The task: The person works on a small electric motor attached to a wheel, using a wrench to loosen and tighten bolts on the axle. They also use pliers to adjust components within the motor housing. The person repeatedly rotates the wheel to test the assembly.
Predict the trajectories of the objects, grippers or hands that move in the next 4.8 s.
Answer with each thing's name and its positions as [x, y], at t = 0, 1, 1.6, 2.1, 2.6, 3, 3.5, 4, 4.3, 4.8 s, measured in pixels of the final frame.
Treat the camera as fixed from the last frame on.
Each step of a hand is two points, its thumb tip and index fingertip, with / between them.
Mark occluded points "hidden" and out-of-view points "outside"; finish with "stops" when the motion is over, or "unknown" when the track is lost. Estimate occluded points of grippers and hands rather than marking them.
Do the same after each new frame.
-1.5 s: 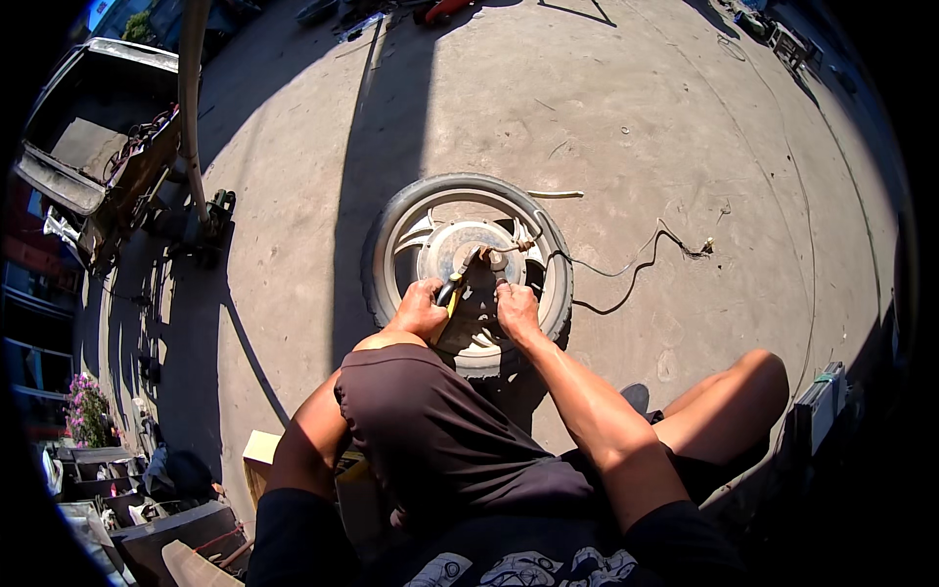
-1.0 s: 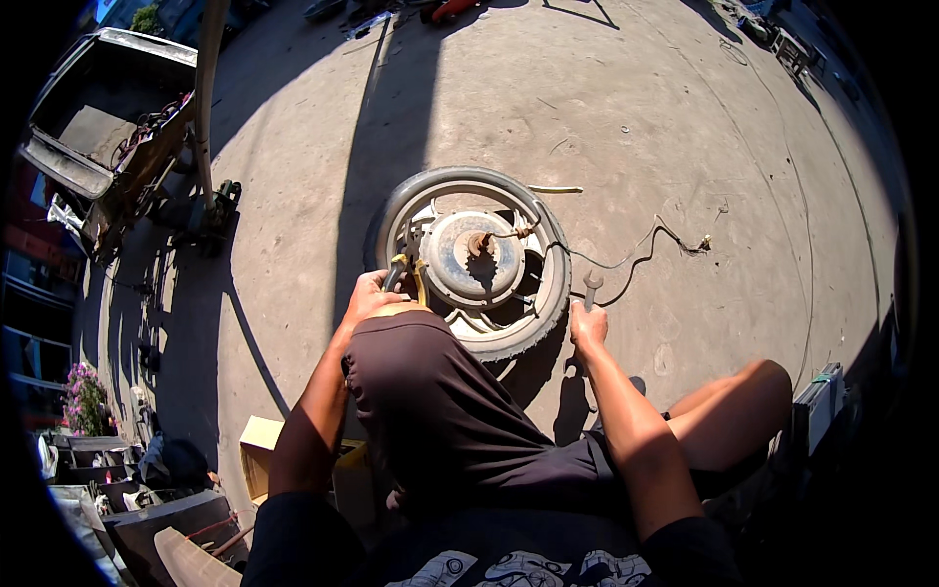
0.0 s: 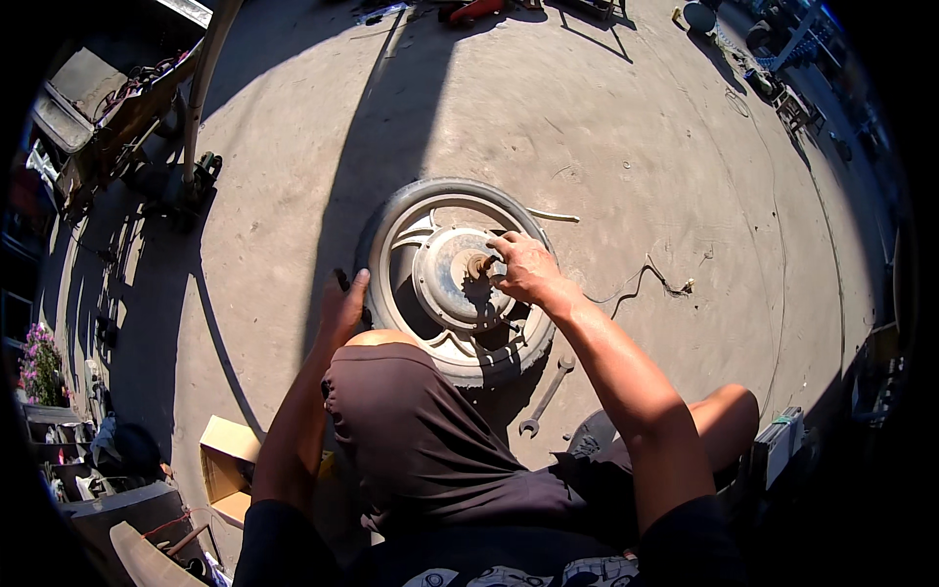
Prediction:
left hand: [368, 274]/[342, 272] [377, 253]/[346, 249] [375, 253]/[348, 247] [381, 255]/[352, 252] [381, 255]/[348, 252] [380, 254]/[346, 249] [380, 254]/[351, 247] [373, 250]/[350, 243] [367, 243]/[350, 233] [368, 239]/[345, 231]
right hand: [500, 278]/[495, 245] [481, 269]/[483, 267] [477, 269]/[475, 265] [478, 269]/[478, 267] [477, 268]/[478, 266] [477, 269]/[477, 265] [478, 273]/[479, 269] [470, 269]/[470, 266] [462, 270]/[460, 263] [459, 265]/[457, 263]

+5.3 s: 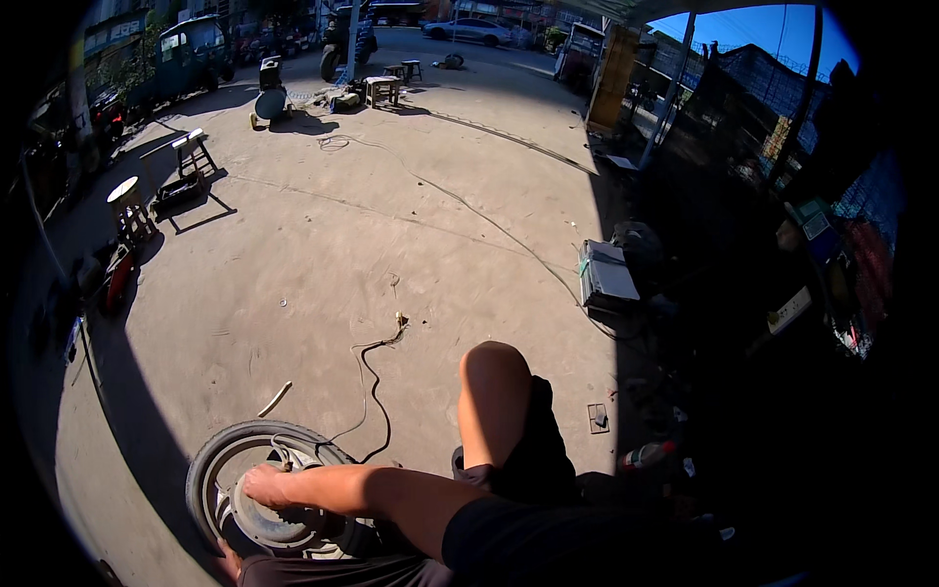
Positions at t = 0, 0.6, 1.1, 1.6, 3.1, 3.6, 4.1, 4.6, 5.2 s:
left hand: [215, 531]/[203, 538] [218, 527]/[205, 533] [218, 525]/[206, 530] [218, 528]/[207, 534] [224, 546]/[220, 551] [224, 546]/[211, 552] [224, 550]/[215, 555] [224, 550]/[213, 556] [222, 542]/[209, 551]

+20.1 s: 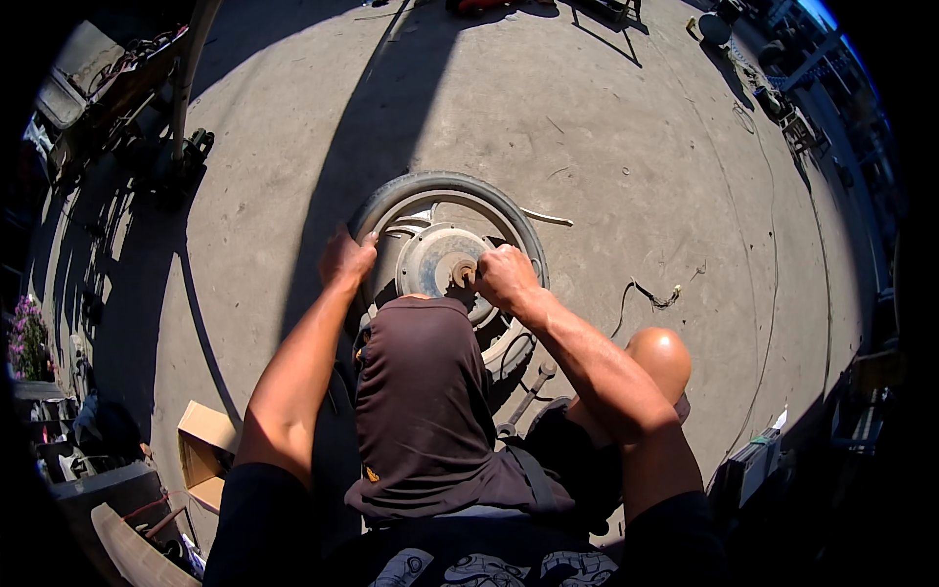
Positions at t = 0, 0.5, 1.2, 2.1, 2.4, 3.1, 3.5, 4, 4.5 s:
right hand: [473, 278]/[488, 273] [473, 277]/[487, 270] [474, 276]/[484, 263] [470, 274]/[481, 264] [474, 266]/[479, 260] [543, 204]/[550, 207] [468, 279]/[484, 262] [469, 276]/[482, 269] [474, 271]/[482, 269]

